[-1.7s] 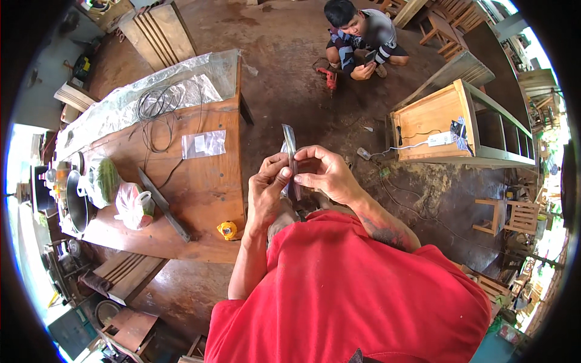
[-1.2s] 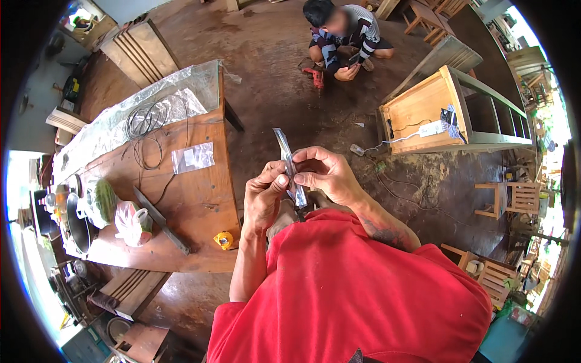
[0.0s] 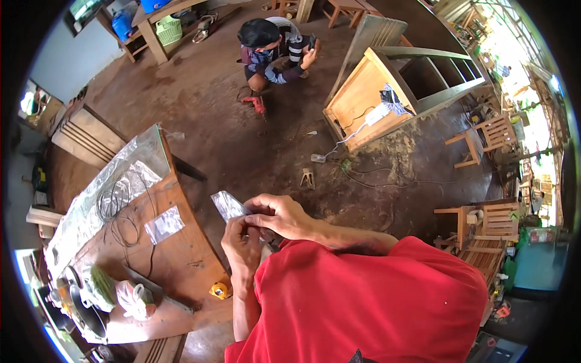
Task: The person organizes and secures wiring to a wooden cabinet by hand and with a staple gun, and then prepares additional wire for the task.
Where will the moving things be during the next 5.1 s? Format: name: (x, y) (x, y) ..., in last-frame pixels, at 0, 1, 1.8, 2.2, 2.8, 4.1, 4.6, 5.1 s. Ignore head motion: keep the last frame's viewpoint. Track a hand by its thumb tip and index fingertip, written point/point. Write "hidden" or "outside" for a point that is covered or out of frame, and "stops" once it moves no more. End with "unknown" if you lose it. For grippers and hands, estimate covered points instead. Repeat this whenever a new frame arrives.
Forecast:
silver anti-static bag: (232, 209) (283, 198) (279, 199) (284, 216) (287, 187) (177, 258) (185, 265) (185, 265)
LED strip with white wire: hidden hidden hidden hidden hidden (367, 169) (436, 143) (379, 171)
left hand: (252, 224)/(251, 221) (264, 209)/(262, 210) (290, 218)/(288, 218) (265, 204)/(266, 206) (267, 182)/(259, 173) (157, 275)/(158, 272) (159, 262)/(143, 264) (350, 233)/(348, 192)
right hand: (248, 219)/(243, 206) (299, 199)/(303, 197) (284, 207)/(288, 205) (293, 229)/(289, 226) (294, 189)/(290, 181) (506, 89)/(505, 92) (511, 97)/(503, 100) (421, 145)/(404, 145)

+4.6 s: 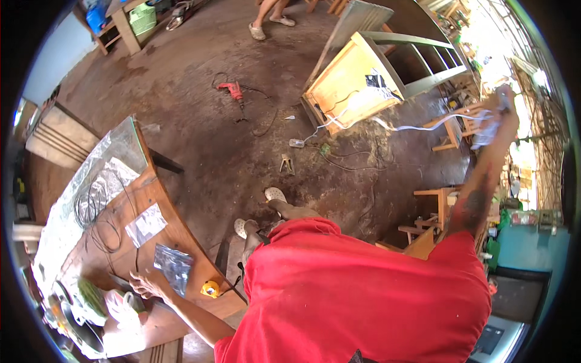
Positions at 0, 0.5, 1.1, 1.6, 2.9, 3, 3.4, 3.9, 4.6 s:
LED strip with white wire: (427, 127) (377, 155) (367, 117) (353, 112) (406, 140) (408, 138) (373, 141) (370, 118) (374, 117)
left hand: (145, 267)/(129, 271) (349, 219)/(343, 178) (254, 107)/(256, 108) (218, 62)/(218, 66) (411, 145)/(411, 141) (408, 135)/(406, 136) (357, 94)/(356, 93) (366, 97)/(364, 88) (384, 105)/(383, 100)
right hand: (503, 88)/(495, 90) (418, 129)/(402, 129) (487, 169)/(475, 168) (511, 256)/(508, 260) (404, 151)/(411, 120) (407, 146)/(410, 123) (395, 111)/(396, 111) stops

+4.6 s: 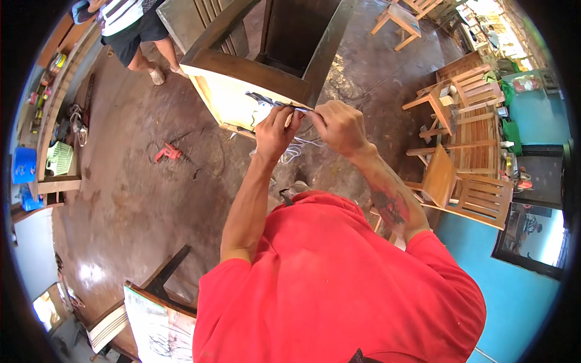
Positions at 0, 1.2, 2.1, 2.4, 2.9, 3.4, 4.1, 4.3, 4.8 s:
LED strip with white wire: (293, 150) (297, 158) (293, 148) (295, 147) (298, 148) (296, 149) (302, 144) stops
left hand: (298, 113)/(292, 110) (290, 135)/(279, 123) (257, 102)/(254, 100) (254, 103)/(251, 99) (256, 100)/(249, 98) (256, 103)/(248, 101) stops
right hand: (313, 115)/(320, 114) (317, 137)/(323, 134) (309, 113)/(308, 104) (307, 110)/(308, 101) (306, 109)/(308, 102) (305, 114)/(307, 107) stops

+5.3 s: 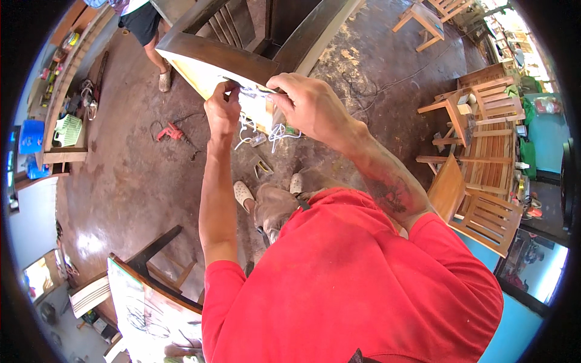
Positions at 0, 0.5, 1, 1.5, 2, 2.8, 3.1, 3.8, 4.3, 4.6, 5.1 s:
LED strip with white wire: (277, 134) (277, 135) (276, 137) (266, 150) (260, 163) (275, 149) (277, 146) (273, 142) (273, 153) (275, 142) (284, 143)
left hand: (237, 90)/(234, 85) (238, 91)/(237, 87) (239, 92)/(238, 89) (253, 160)/(251, 157) (242, 128)/(240, 118) (275, 99)/(270, 91) (275, 98)/(266, 93) (273, 93)/(266, 88) (256, 84)/(253, 85) (257, 72)/(258, 65) (264, 74)/(275, 74)
right hand: (271, 98)/(274, 88) (273, 98)/(277, 89) (272, 104)/(274, 97) (300, 119)/(302, 114) (295, 103)/(298, 99) (299, 101)/(302, 95) (292, 103)/(296, 98) (286, 96)/(293, 92) (283, 91)/(290, 90) (283, 83)/(295, 81) (297, 82)/(302, 75)

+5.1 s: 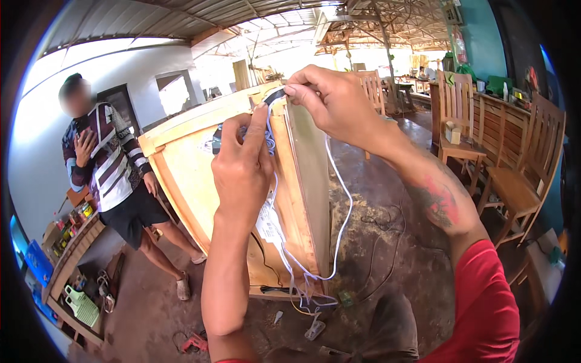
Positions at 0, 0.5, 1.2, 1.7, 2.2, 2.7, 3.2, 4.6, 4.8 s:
LED strip with white wire: (340, 236) (336, 230) (336, 241) (324, 241) (344, 253) (343, 251) (351, 247) (342, 260) (353, 259)
left hand: (258, 134)/(267, 108) (263, 141)/(273, 94) (255, 123)/(249, 119) (249, 119)/(238, 120) (262, 102)/(240, 89) (262, 105)/(256, 88) (258, 123)/(274, 100) (245, 98)/(237, 96) (244, 127)/(242, 126)
right hand: (292, 89)/(295, 89) (290, 91)/(290, 90) (284, 85)/(289, 80) (287, 89)/(292, 85) (284, 88)/(279, 80) (291, 91)/(288, 84) stops

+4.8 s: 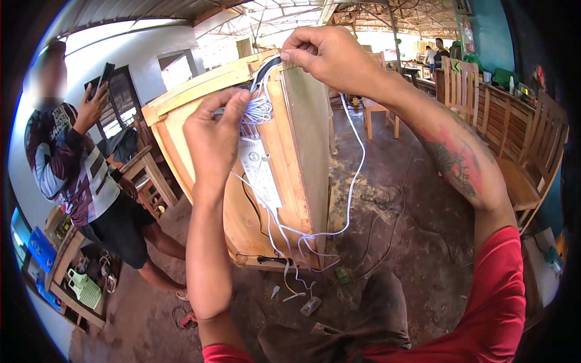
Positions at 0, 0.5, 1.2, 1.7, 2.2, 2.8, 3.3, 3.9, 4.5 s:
LED strip with white wire: (347, 222) (352, 216) (354, 221) (357, 222) (358, 224) (352, 224) (354, 217) (350, 218) (346, 225)
left hand: (243, 91)/(242, 91) (256, 87)/(254, 84) (261, 89)/(259, 84) (265, 89)/(262, 85) (263, 85)/(259, 85) (259, 79)/(254, 84) (258, 71)/(239, 52) (262, 71)/(243, 55) (265, 70)/(245, 63)

